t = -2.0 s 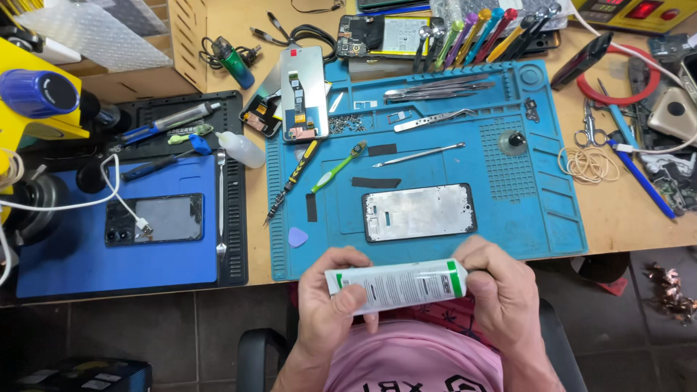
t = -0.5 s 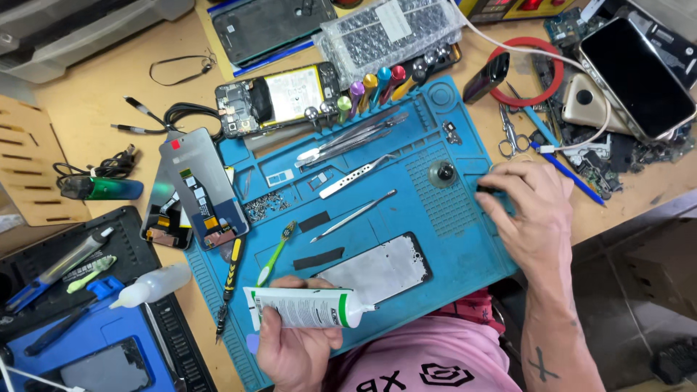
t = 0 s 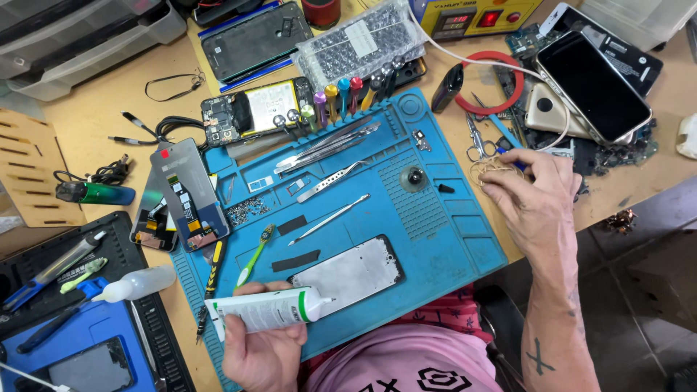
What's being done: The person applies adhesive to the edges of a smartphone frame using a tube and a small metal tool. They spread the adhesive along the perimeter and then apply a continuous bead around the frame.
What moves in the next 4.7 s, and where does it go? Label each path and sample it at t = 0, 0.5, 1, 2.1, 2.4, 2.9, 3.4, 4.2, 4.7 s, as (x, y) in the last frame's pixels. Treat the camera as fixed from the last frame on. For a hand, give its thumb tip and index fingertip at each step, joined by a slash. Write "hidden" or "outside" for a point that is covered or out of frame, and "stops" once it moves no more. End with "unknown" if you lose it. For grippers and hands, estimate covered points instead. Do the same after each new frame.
white and green adhesive tube: (267, 310) (254, 323) (224, 369) (219, 357) (224, 356) (226, 356) (300, 315) (472, 239) (473, 215)
left hand: (232, 315)/(260, 287) (214, 336)/(244, 302) (198, 389)/(217, 346) (192, 375)/(212, 342) (199, 375)/(216, 341) (197, 374)/(220, 338) (254, 315)/(290, 290) (296, 233)/(300, 241) (294, 227)/(297, 239)
right hand: (484, 180)/(484, 177) (409, 275)/(406, 223) (377, 305)/(370, 238) (423, 222)/(413, 200) (420, 224)/(409, 204) (429, 227)/(418, 207) (405, 246)/(421, 201) (468, 267)/(457, 227) (451, 235)/(451, 207)

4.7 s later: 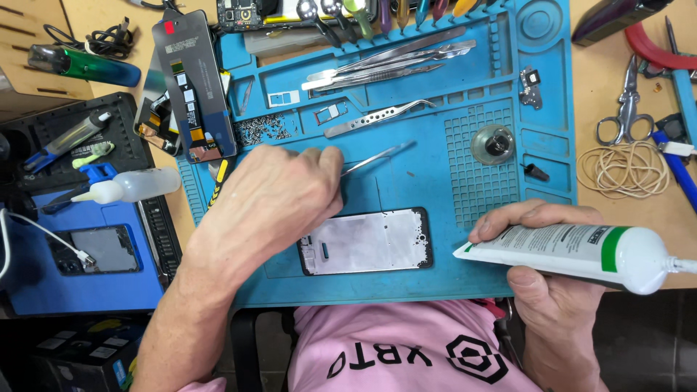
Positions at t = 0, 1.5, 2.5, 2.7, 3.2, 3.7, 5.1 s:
white and green adhesive tube: (566, 252) (556, 256) (553, 258) (551, 257) (550, 257) (551, 257) (559, 256)
thin metal spudger: (359, 164) (400, 281) (399, 279) (396, 280) (395, 279) (391, 277) (390, 276)
left hand: (312, 176)/(312, 192) (408, 237)/(399, 257) (406, 232)/(400, 257) (408, 236)/(397, 255) (405, 234)/(397, 257) (409, 234)/(396, 257) (410, 229)/(396, 251)
right hand: (519, 270)/(534, 221) (517, 273)/(528, 226) (514, 274)/(527, 229) (514, 272)/(524, 231) (511, 273)/(522, 230) (513, 275)/(524, 231) (519, 273)/(528, 228)

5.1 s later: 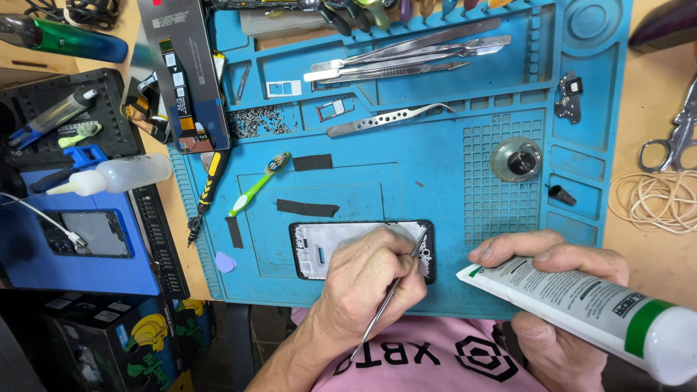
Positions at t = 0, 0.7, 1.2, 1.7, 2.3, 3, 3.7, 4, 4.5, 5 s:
white and green adhesive tube: (582, 306) (598, 325) (592, 337) (605, 340) (603, 334) (604, 330) stops
thin metal spudger: (389, 296) (398, 331) (374, 364) (365, 342) (372, 327) stops
left hand: (414, 249)/(397, 275) (438, 314)/(421, 314) (420, 347)/(405, 344) (397, 308)/(391, 325) (401, 293)/(389, 317) (405, 298)/(393, 317) (408, 302)/(392, 321) stops
right hand: (533, 320)/(549, 265) (484, 309)/(548, 289) (486, 308)/(536, 304) (510, 313)/(537, 296) (504, 307)/(528, 289) (503, 308)/(528, 288) (506, 307)/(532, 288) stops

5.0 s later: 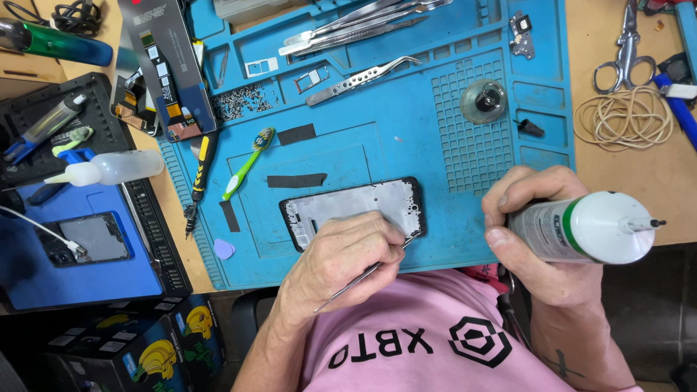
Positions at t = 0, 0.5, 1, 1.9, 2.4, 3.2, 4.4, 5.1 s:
white and green adhesive tube: (575, 230) (578, 228) (574, 226) (567, 228) (512, 256) (450, 222) (482, 245) (467, 236)
thin metal spudger: (366, 273) (355, 275) (380, 280) (331, 301) (358, 314) (357, 300) (185, 256) (333, 271)
green toothbrush: (248, 163) (248, 163) (248, 163) (368, 280) (378, 299) (373, 276) (206, 220) (220, 211)
silver and black smartphone frame: (353, 215) (353, 215) (353, 215) (353, 215) (353, 215) (358, 225) (353, 239) (355, 234)
left hand: (396, 246)/(387, 261) (390, 248)/(381, 267) (411, 267)/(409, 264) (353, 279)/(358, 271) (389, 301)/(377, 292) (355, 276)/(374, 272) (210, 234)/(209, 217) (366, 282)/(376, 277)
right hand: (490, 233)/(510, 209) (490, 232)/(513, 206) (488, 230)/(510, 205) (488, 235)/(508, 213) (452, 254)/(470, 242) (421, 243)/(438, 218) (434, 260)/(433, 252) (429, 254)/(432, 238)

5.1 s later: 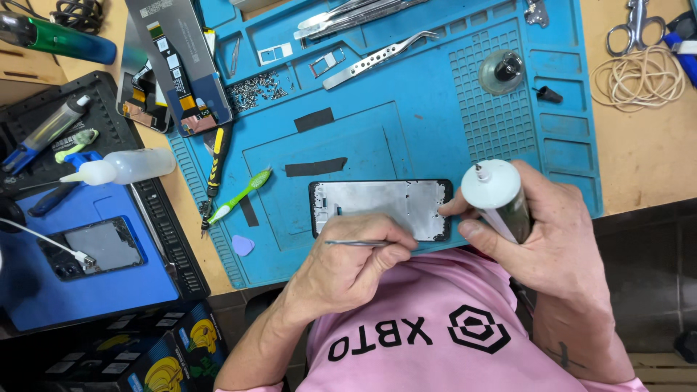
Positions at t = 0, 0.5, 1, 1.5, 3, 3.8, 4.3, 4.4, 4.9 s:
white and green adhesive tube: (498, 199) (488, 190) (483, 189) (480, 191) (481, 190) (484, 189) (489, 190) (491, 190) (498, 186)
thin metal spudger: (368, 243) (392, 239) (401, 298) (387, 285) (397, 266) (370, 278) (308, 318) (236, 283) (340, 255)
green toothbrush: (240, 196) (240, 196) (240, 196) (240, 196) (240, 196) (240, 196) (240, 196) (240, 196) (355, 243)
left hand: (406, 249)/(411, 247) (423, 241)/(421, 248) (439, 272)/(425, 267) (434, 267)/(419, 264) (435, 266)/(431, 265) (411, 273)/(410, 262) (359, 309)/(365, 274) (267, 289)/(273, 274) (328, 232)/(325, 228)
right hand: (460, 221)/(462, 206) (458, 217)/(457, 197) (459, 218)/(459, 189) (458, 219)/(457, 184) (460, 220)/(462, 185) (462, 218)/(463, 188) (464, 225)/(462, 191) stops

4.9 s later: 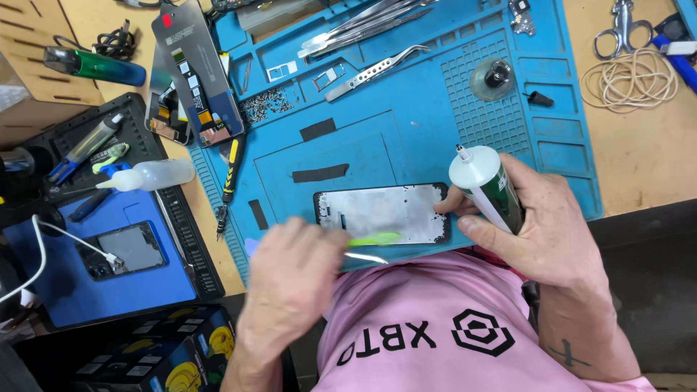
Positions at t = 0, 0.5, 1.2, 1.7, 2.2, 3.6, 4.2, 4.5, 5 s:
white and green adhesive tube: (486, 186) (488, 190) (554, 187) (558, 178) (530, 168) (522, 157) stops
thin metal spudger: (338, 254) (343, 292) (249, 233) (396, 262) (395, 264) (397, 255) stops
green toothbrush: (351, 242) (359, 265) (268, 214) (267, 196) stops
left hand: (326, 232)/(324, 228) (333, 259)/(329, 261) (262, 228)/(261, 225) (423, 281)/(430, 254) (429, 232)/(419, 245) (438, 236)/(418, 244) (438, 229)/(423, 239) (438, 227)/(418, 239) (437, 228)/(417, 236)
right hand: (458, 220)/(451, 195) (460, 226)/(453, 201) (503, 219)/(507, 198) (511, 212)/(509, 181) (484, 204)/(486, 185) (480, 196)/(459, 184) stops

